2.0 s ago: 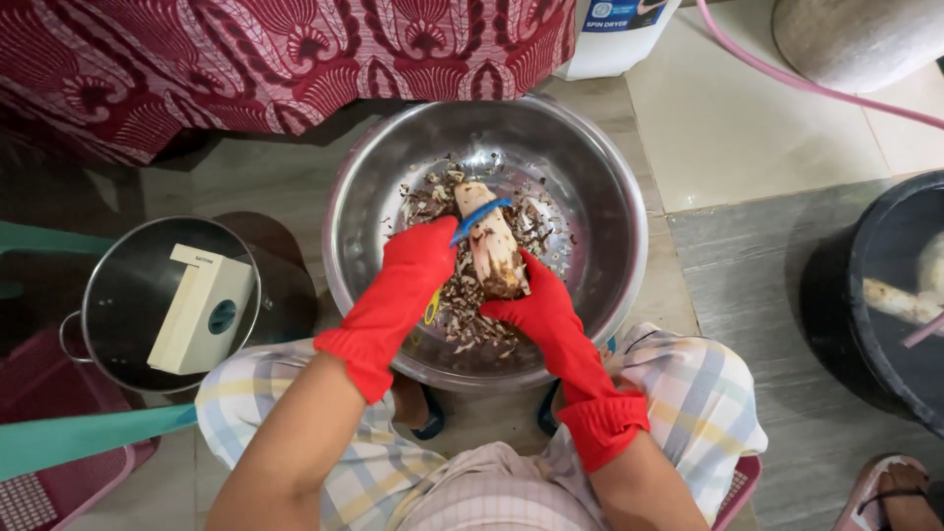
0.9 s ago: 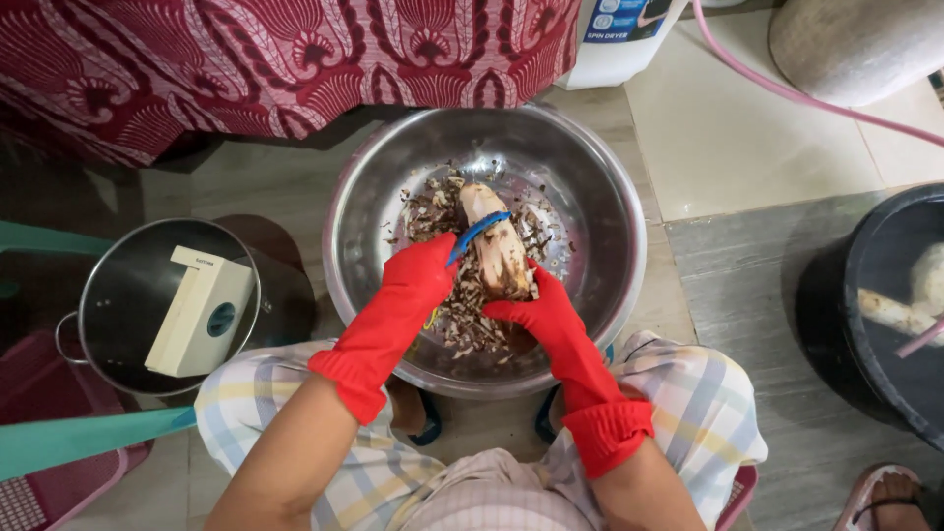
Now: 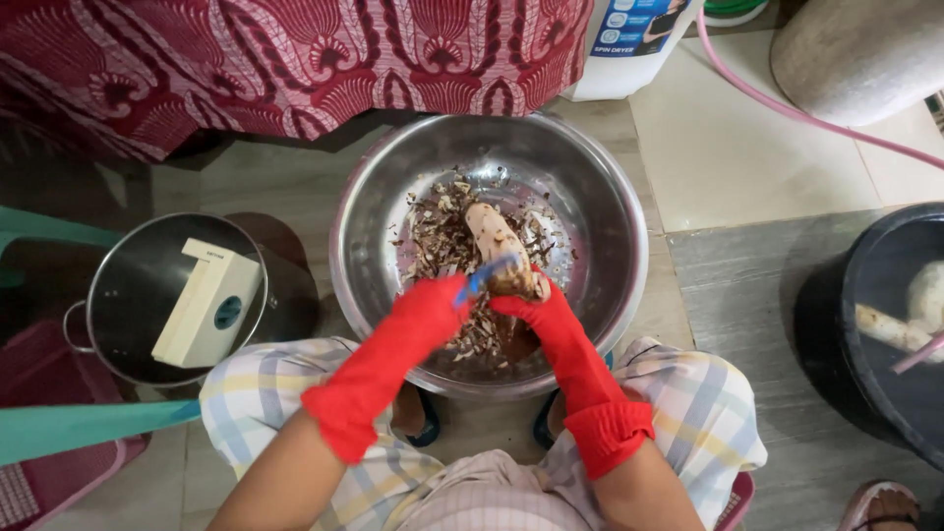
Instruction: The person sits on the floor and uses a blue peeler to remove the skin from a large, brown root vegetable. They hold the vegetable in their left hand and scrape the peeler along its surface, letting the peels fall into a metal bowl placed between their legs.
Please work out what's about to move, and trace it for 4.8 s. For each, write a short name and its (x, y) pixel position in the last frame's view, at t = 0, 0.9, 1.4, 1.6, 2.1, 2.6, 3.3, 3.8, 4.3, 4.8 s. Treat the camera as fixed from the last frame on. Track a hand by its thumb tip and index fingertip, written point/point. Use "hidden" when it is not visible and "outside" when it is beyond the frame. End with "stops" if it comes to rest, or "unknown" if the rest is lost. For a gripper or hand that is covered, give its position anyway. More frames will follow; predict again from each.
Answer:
blue vegetable peeler: (484, 274) (513, 270) (508, 314) (496, 245) (511, 245) (516, 305) (515, 229) (534, 296) (505, 277) (479, 247)
large cassava root: (503, 255) (519, 252) (527, 261) (526, 251) (524, 254) (540, 251) (524, 251) (543, 243) (557, 245) (568, 239)
left hand: (472, 318)/(465, 312) (497, 293)/(492, 285) (486, 341)/(483, 322) (480, 285)/(469, 272) (492, 282)/(483, 271) (498, 330)/(487, 325) (508, 247)/(495, 251) (504, 320)/(503, 306) (485, 309)/(486, 287) (495, 278)/(491, 283)
right hand: (483, 308)/(504, 268) (558, 247)/(504, 265) (551, 264)/(523, 261) (546, 266)/(520, 255) (536, 269)/(513, 254) (560, 248)/(527, 252) (552, 249)/(522, 250) (545, 239)/(515, 225) (590, 251)/(559, 236) (611, 244)/(574, 236)

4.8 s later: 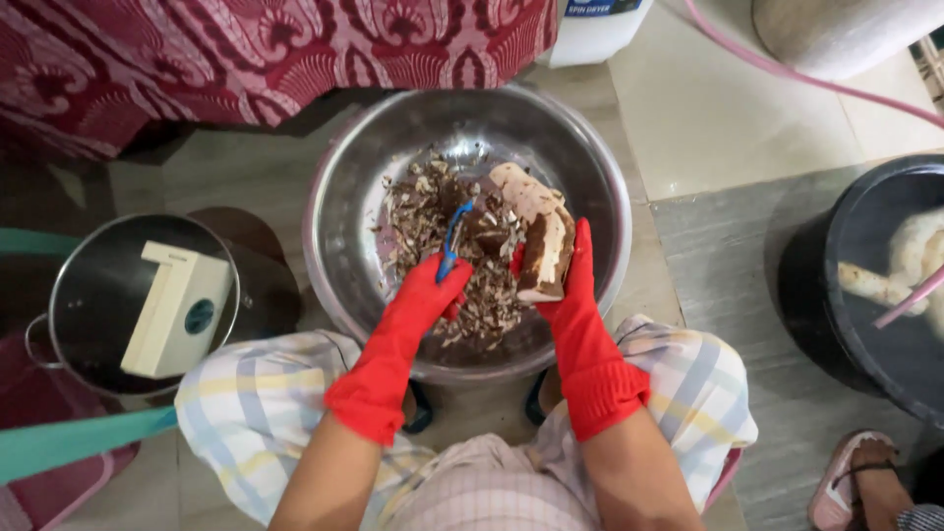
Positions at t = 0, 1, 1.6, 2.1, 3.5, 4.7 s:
blue vegetable peeler: (450, 236) (508, 253) (472, 247) (407, 218) (497, 282) (426, 191)
large cassava root: (543, 221) (513, 230) (513, 234) (486, 244) (504, 212) (510, 206)
left hand: (468, 267)/(465, 272) (490, 286)/(480, 276) (473, 283)/(465, 267) (439, 209)/(447, 230) (468, 306)/(475, 283) (423, 228)/(418, 214)
right hand: (586, 224)/(548, 217) (540, 223)/(499, 225) (557, 227)/(503, 238) (543, 244)/(495, 251) (543, 225)/(499, 229) (542, 215)/(501, 231)

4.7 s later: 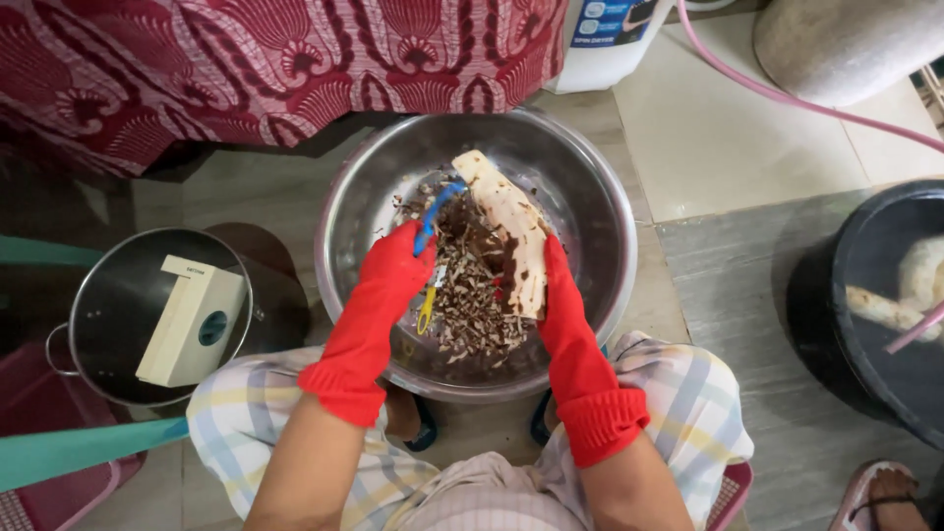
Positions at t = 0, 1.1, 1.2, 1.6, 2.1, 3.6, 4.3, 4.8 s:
blue vegetable peeler: (435, 208) (476, 237) (479, 212) (502, 258) (474, 272) (483, 255) (519, 268) (462, 274)
left hand: (432, 244)/(428, 231) (466, 272)/(460, 240) (467, 237)/(441, 209) (481, 289)/(481, 273) (454, 320)/(459, 294) (459, 293)/(460, 279) (493, 293)/(499, 272) (452, 310)/(449, 284)
right hand: (548, 233)/(507, 248) (553, 233)/(523, 254) (547, 234)/(519, 254) (545, 236)/(515, 251) (543, 230)/(508, 240) (559, 244)/(507, 246) (586, 239)/(547, 246) (572, 242)/(531, 243)

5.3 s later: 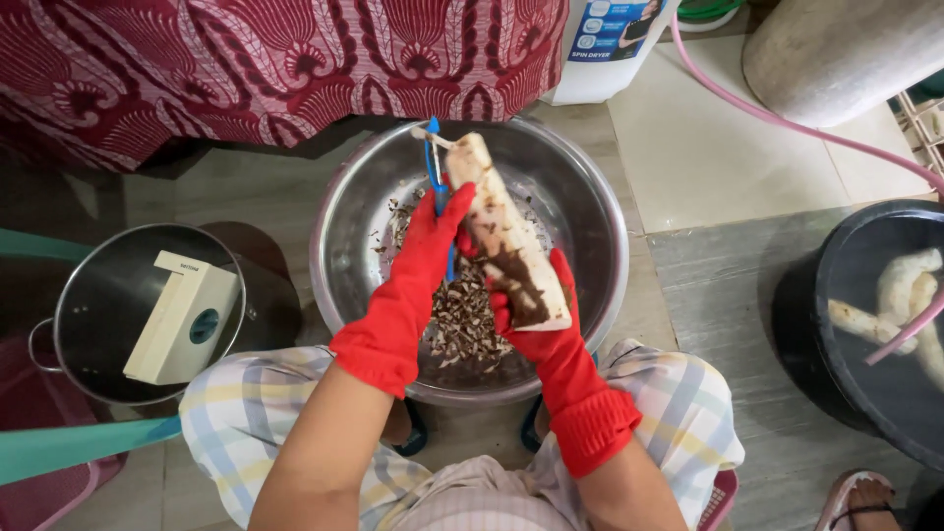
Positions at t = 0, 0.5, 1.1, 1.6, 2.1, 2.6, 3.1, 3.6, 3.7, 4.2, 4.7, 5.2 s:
blue vegetable peeler: (435, 173) (468, 158) (483, 201) (474, 211) (488, 218) (490, 279) (474, 265) (454, 196) (445, 200) (511, 253) (495, 322) (488, 219)
large cassava root: (503, 232) (501, 240) (499, 240) (507, 230) (504, 236) (500, 237) (519, 227) (517, 226) (521, 224) (523, 226) (533, 223) (517, 220)
left hand: (468, 191)/(466, 208) (473, 194)/(457, 176) (452, 233)/(451, 219) (454, 251)/(453, 216) (457, 243)/(456, 233) (463, 305)/(469, 283) (458, 303)/(458, 286) (461, 226)/(448, 204) (453, 227)/(441, 211) (484, 275)/(482, 263) (469, 339)/(477, 316) (525, 257)/(494, 235)
right hand: (552, 257)/(500, 258) (523, 262)/(484, 270) (536, 258)/(489, 269) (544, 252)/(494, 263) (540, 250)/(487, 269) (540, 249)/(494, 273) (533, 248)/(494, 253) (549, 251)/(519, 243) (554, 251)/(521, 247) (558, 231)/(518, 244) (556, 234)/(521, 241) (540, 245)/(547, 228)

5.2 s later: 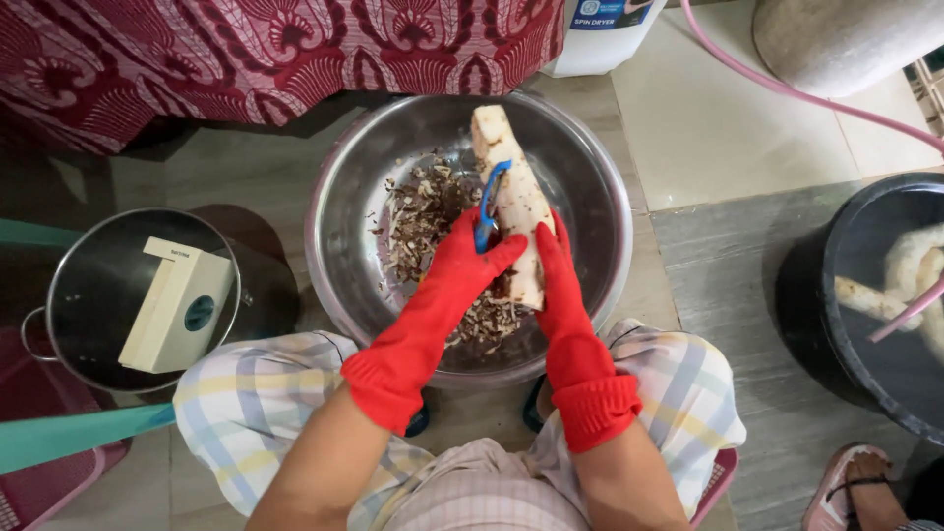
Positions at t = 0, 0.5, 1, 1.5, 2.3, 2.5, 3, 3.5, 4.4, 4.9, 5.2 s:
blue vegetable peeler: (487, 199) (500, 230) (507, 277) (495, 200) (477, 171) (476, 168) (497, 219) (486, 290) (498, 268) (492, 248) (506, 257)
left hand: (527, 239)/(494, 216) (478, 257)/(475, 233) (473, 295)/(478, 281) (477, 222)/(476, 211) (456, 215)/(457, 184) (453, 208)/(451, 176) (472, 250)/(479, 226) (455, 312)/(464, 307) (475, 303)/(480, 299) (466, 282)/(475, 254) (474, 292)/(483, 278)
right hand: (542, 226)/(549, 208) (548, 222)/(535, 198) (554, 216)/(520, 218) (546, 220)/(522, 205) (546, 231)/(486, 244) (544, 231)/(485, 245) (547, 252)/(500, 243) (525, 276)/(530, 228) (550, 231)/(497, 244) (547, 229)/(502, 234) (552, 226)/(511, 226)

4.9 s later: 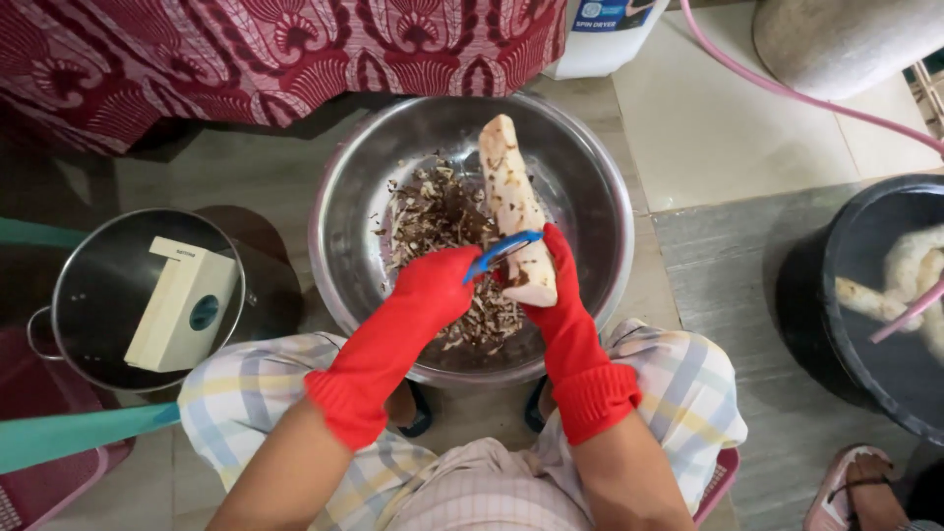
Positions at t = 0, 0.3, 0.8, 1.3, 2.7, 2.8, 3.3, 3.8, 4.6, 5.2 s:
blue vegetable peeler: (497, 248) (511, 257) (483, 276) (495, 220) (461, 256) (458, 222) (481, 167) (493, 217) (473, 251) (501, 242)
large cassava root: (516, 211) (515, 207) (531, 206) (511, 215) (540, 205) (532, 215) (505, 239) (512, 230) (536, 213) (533, 210)
left hand: (471, 281)/(480, 253) (479, 291)/(489, 278) (460, 311)/(467, 293) (472, 256)/(473, 232) (472, 284)/(461, 279) (486, 252)/(471, 243) (503, 198)/(484, 193) (460, 249)/(469, 220) (454, 285)/(458, 267) (474, 271)/(477, 249)
right hand: (553, 229)/(507, 233) (557, 226)/(517, 226) (566, 222)/(529, 221) (558, 235)/(494, 249) (581, 222)/(542, 240) (570, 224)/(532, 243) (527, 247)/(489, 268) (534, 241)/(501, 259) (550, 221)/(518, 230) (553, 231)/(538, 213)

